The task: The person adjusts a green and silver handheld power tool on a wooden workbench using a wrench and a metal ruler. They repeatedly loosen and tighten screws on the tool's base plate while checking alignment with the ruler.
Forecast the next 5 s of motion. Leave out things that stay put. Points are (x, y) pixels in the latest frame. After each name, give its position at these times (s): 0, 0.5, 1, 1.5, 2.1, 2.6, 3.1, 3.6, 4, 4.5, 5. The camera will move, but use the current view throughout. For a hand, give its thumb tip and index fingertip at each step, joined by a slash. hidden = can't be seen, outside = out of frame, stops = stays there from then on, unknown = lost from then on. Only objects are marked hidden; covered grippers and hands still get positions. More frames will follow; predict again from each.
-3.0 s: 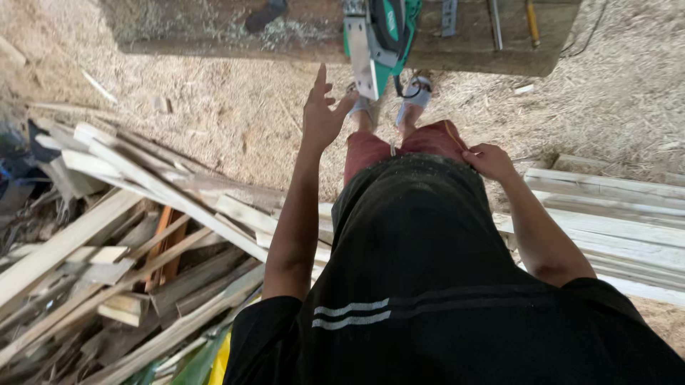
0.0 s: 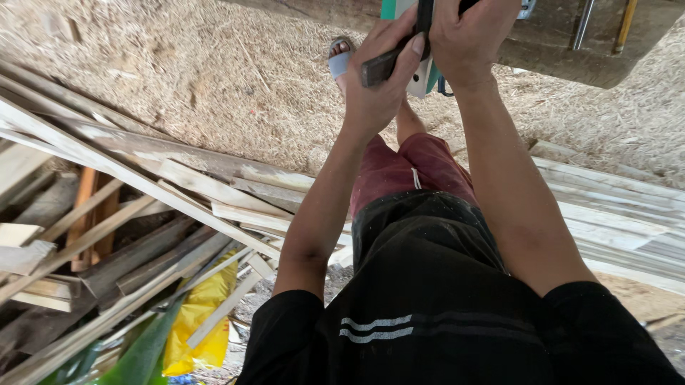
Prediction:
green and silver electric planer: (423, 21) outside outside outside outside outside outside outside outside outside outside
metal try square ruler with dark handle: (422, 27) outside outside outside outside outside outside outside outside outside outside
left hand: (419, 42)/(417, 4) (422, 43)/(425, 9) (422, 44)/(424, 12) (423, 45)/(424, 18) (421, 47)/(424, 23) (416, 49)/(415, 22) (394, 32)/(388, 0) (395, 31)/(390, 1) (396, 30)/(393, 2) (395, 32)/(392, 4) (424, 42)/(423, 14)
right hand: outside/(461, 6) outside outside outside outside outside outside outside outside outside outside

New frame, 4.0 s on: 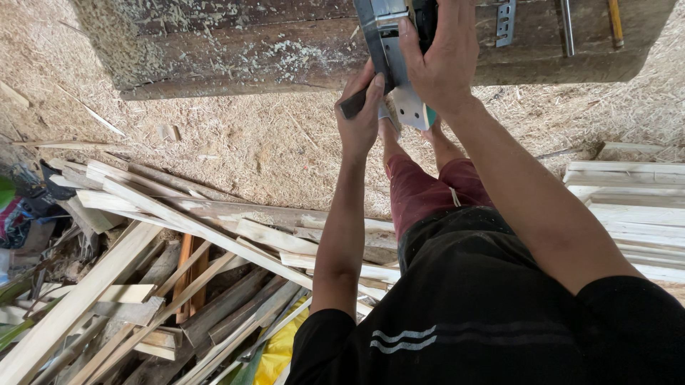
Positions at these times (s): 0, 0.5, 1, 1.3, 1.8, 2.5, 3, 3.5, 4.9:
green and silver electric planer: (399, 34) (396, 37) (411, 31) (412, 30) (414, 30) (407, 32) (406, 32) (409, 32) (413, 38)
metal try square ruler with dark handle: (371, 34) (371, 38) (391, 30) (392, 29) (395, 29) (370, 37) (375, 36) (378, 37) (393, 37)
left hand: (379, 79)/(373, 58) (379, 81)/(373, 60) (399, 84)/(395, 62) (401, 85)/(395, 61) (401, 85)/(397, 64) (378, 83)/(370, 59) (382, 84)/(375, 61) (386, 85)/(379, 63) (401, 93)/(397, 72)
right hand: (406, 23)/outside (405, 26)/outside (386, 49)/outside (389, 46)/outside (392, 44)/outside (399, 28)/outside (419, 19)/outside (400, 38)/outside (389, 49)/(420, 5)

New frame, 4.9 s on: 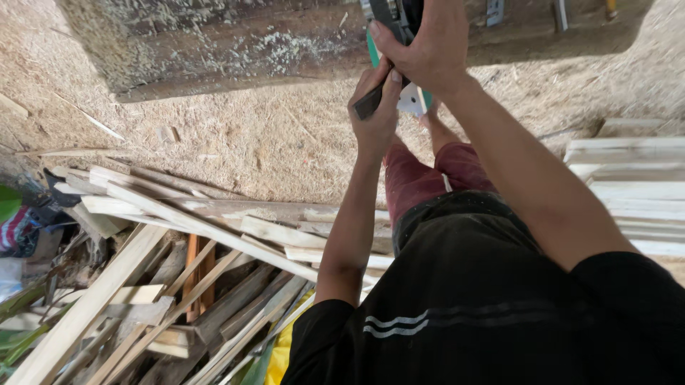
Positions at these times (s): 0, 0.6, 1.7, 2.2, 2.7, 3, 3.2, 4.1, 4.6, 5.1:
green and silver electric planer: (402, 19) (386, 22) (411, 14) (405, 88) (400, 98) (403, 94) (401, 93) (406, 96) (403, 95) (402, 92)
metal try square ruler with dark handle: (383, 19) (286, 37) (295, 63) stops
left hand: (394, 77)/(389, 56) (314, 62)/(307, 42) (377, 26)/(400, 36) (379, 96)/(381, 82) (375, 115)/(376, 103) (376, 109)/(377, 101) (376, 108)/(376, 100) (400, 89)/(382, 62) stops
right hand: (379, 32)/outside (390, 3)/outside (415, 11)/outside (420, 64)/(442, 28) (415, 85)/(418, 66) (435, 71)/(419, 61) (440, 70)/(422, 57) (431, 77)/(428, 72) (413, 85)/(428, 69) (442, 73)/(446, 59)

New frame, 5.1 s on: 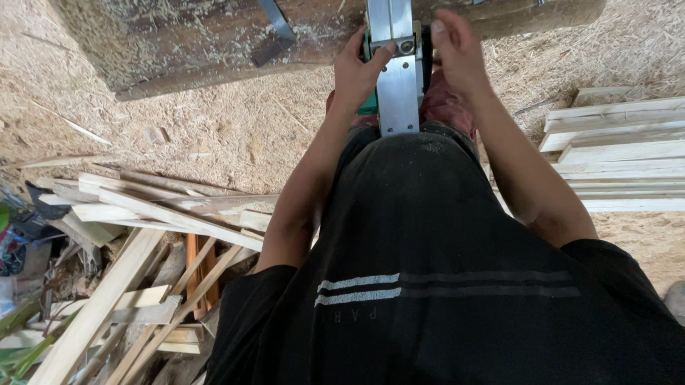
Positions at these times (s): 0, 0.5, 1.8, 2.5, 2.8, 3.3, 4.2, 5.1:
green and silver electric planer: (394, 53) (391, 55) (399, 52) (406, 63) (406, 61) (406, 61) (405, 57) (414, 2)
metal try square ruler with dark handle: (275, 19) (275, 19) (275, 19) (275, 19) (275, 19) (275, 19) (275, 19) (285, 3)
left hand: (391, 46)/(372, 23) (390, 43)/(380, 30) (397, 43)/(383, 26) (389, 58)/(383, 60) (386, 55)/(383, 56) (383, 55)/(381, 55) (385, 47)/(383, 44) (282, 45)/(278, 38)
right hand: (435, 29)/(437, 14) (410, 53)/(412, 51) (416, 54)/(423, 51) (436, 46)/(439, 37) (438, 47)/(438, 40) (443, 45)/(442, 37) (436, 35)/(427, 34) outside

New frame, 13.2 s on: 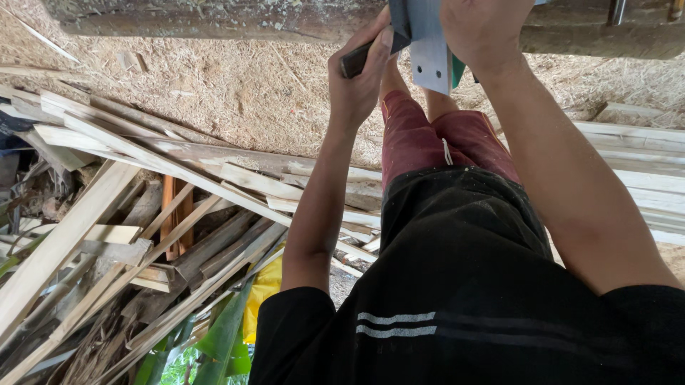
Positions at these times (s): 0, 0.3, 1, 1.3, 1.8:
metal try square ruler with dark handle: (397, 19) (396, 19) outside outside outside
left hand: (387, 42)/(387, 14) (393, 41)/(394, 16) (300, 10)/(305, 8) (355, 1)/(362, 0) (402, 16)/(407, 18)

